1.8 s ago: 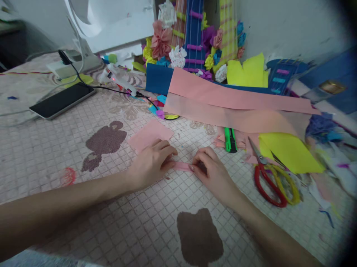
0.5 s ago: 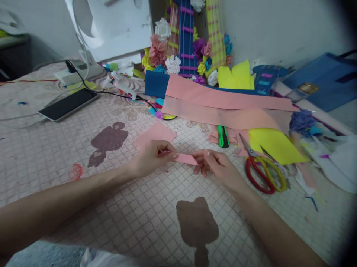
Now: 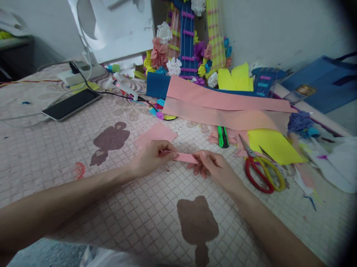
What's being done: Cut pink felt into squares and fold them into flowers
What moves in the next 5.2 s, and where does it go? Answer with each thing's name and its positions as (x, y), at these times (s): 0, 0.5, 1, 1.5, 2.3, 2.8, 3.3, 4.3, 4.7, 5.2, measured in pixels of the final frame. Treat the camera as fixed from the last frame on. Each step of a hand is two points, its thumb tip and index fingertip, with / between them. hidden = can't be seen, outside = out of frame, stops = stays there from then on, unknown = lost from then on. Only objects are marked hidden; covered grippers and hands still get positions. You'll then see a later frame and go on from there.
folded pink felt strip: (185, 158) (183, 161) (185, 152) (183, 157) (189, 160) (187, 160) (193, 161) (253, 153) (253, 153) (243, 153)
red-handled scissors: (254, 165) (254, 165) (254, 165) (254, 165) (254, 165) (254, 165) (254, 165) (286, 176) (252, 170) (256, 170)
yellow-handled scissors: (268, 168) (268, 168) (268, 168) (268, 168) (268, 168) (268, 168) (268, 168) (297, 170) (263, 169) (267, 173)
left hand: (179, 154)/(176, 158) (180, 159)/(179, 161) (170, 142)/(170, 145) (175, 146)/(173, 152) (177, 155)/(179, 159) (179, 154)/(176, 158) (184, 154)/(183, 158) (244, 149)/(245, 148) (242, 148)/(245, 148) (212, 164)/(218, 160)
right hand: (197, 154)/(189, 161) (188, 162)/(189, 167) (197, 157)/(197, 162) (195, 160)/(195, 165) (195, 166)/(197, 170) (196, 161)/(197, 168) (207, 163)/(207, 169) (288, 180)/(303, 180) (260, 177)/(268, 173) (259, 171)/(260, 169)

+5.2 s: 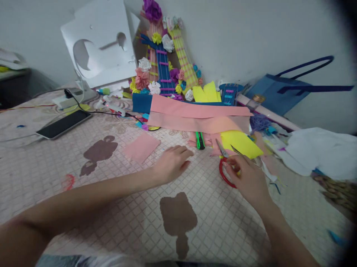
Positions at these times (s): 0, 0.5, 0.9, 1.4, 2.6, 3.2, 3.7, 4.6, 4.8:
pink felt square: (141, 148) (143, 147) (142, 148) (144, 148) (158, 165) (160, 166) (162, 164) stops
left hand: (188, 162)/(193, 158) (130, 148)/(126, 146) (130, 146)/(128, 142) (130, 150)/(130, 143) (149, 181)/(155, 165) (148, 178)/(151, 179) (158, 169)/(161, 170) (159, 169)/(162, 165) (159, 169)/(161, 164)
right hand: (226, 164)/(228, 163) (155, 169)/(150, 164) (155, 169)/(149, 162) (154, 168)/(149, 165) (170, 168)/(167, 169) (173, 177)/(169, 179) (168, 172)/(168, 173) stops

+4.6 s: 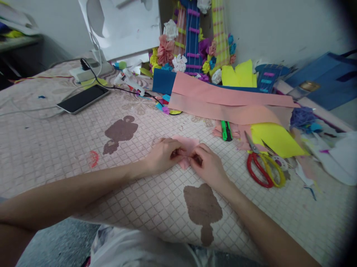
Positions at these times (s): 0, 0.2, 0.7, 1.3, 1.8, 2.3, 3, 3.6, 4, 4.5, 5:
pink felt square: (186, 151) (187, 150) (188, 150) (187, 148) (186, 149) (186, 152) (183, 149) (187, 148) (188, 149) (188, 150) (194, 133)
left hand: (181, 156)/(184, 153) (181, 156)/(184, 152) (179, 156)/(181, 154) (180, 156)/(180, 155) (180, 158)/(180, 158) (183, 175)/(181, 159) (168, 147)/(171, 142) (183, 165)/(187, 163) (183, 166)/(187, 158) (181, 166)/(184, 158) (183, 148)/(179, 129)
right hand: (192, 158)/(191, 160) (192, 159)/(191, 159) (190, 158)/(192, 160) (191, 158)/(192, 160) (192, 159)/(190, 159) (187, 170)/(188, 159) (182, 163)/(189, 156) (195, 158)/(199, 147) (194, 157)/(197, 144) (193, 142)/(193, 136) (203, 135)/(202, 135)

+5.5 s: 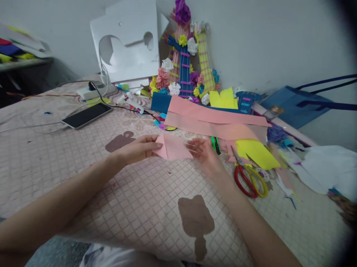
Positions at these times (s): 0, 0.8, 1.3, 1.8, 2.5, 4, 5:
pink felt square: (172, 148) (170, 171) (174, 169) (172, 170) (171, 167) stops
left hand: (163, 146)/(165, 145) (165, 171)/(168, 171) (173, 150)/(173, 145) (161, 190)/(163, 187) (164, 190)/(167, 180) (162, 172)/(161, 173) (163, 170)/(163, 171)
right hand: (209, 139)/(194, 140) (204, 147)/(193, 146) (186, 168)/(185, 154) (193, 183)/(180, 175) (184, 179)/(180, 179) (176, 172)/(177, 173) (176, 170)/(176, 171)

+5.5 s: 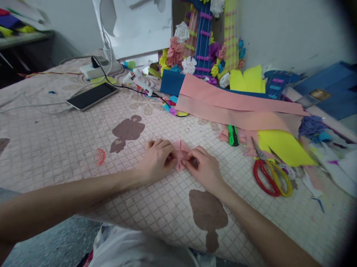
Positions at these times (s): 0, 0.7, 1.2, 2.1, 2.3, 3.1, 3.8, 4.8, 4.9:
pink felt square: (181, 154) (181, 154) (181, 154) (180, 153) (180, 153) (186, 154) (180, 155) (191, 156) (192, 155)
left hand: (173, 159)/(174, 160) (174, 159)/(175, 159) (175, 162)/(174, 160) (179, 174)/(175, 161) (171, 158)/(172, 158) (179, 167)/(180, 169) (174, 144)/(170, 144) (180, 168)/(183, 163) (182, 161)/(183, 161)
right hand: (185, 161)/(188, 162) (186, 161)/(185, 164) (189, 162)/(186, 163) (182, 168)/(183, 164) (180, 168)/(183, 165) (190, 161)/(192, 156) (197, 157)/(188, 154) (200, 154)/(202, 153) (202, 156)/(202, 153)

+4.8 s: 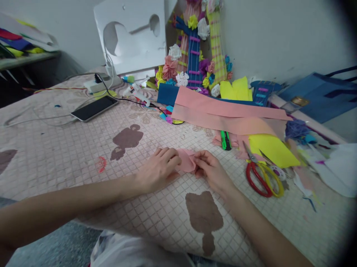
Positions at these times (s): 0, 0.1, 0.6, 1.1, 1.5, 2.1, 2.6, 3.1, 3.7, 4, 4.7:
pink felt square: (186, 161) (187, 160) (181, 161) (180, 159) stops
left hand: (176, 172)/(178, 167) (178, 166)/(179, 166) (173, 165)/(172, 166) (172, 168)/(173, 167) (173, 167)/(172, 167) (175, 164)/(171, 165) (175, 164)/(170, 165) (174, 163)/(175, 163) (178, 165)/(174, 161) (172, 162)/(173, 159) (163, 146)/(166, 145)
right hand: (194, 158)/(197, 158) (196, 161)/(196, 158) (193, 167)/(188, 165) (189, 170)/(187, 170) (188, 168)/(188, 171) (186, 166)/(189, 170) (185, 166)/(189, 169) (187, 166)/(185, 166) (185, 166)/(187, 164) (186, 164)/(188, 163) (195, 156)/(195, 158)

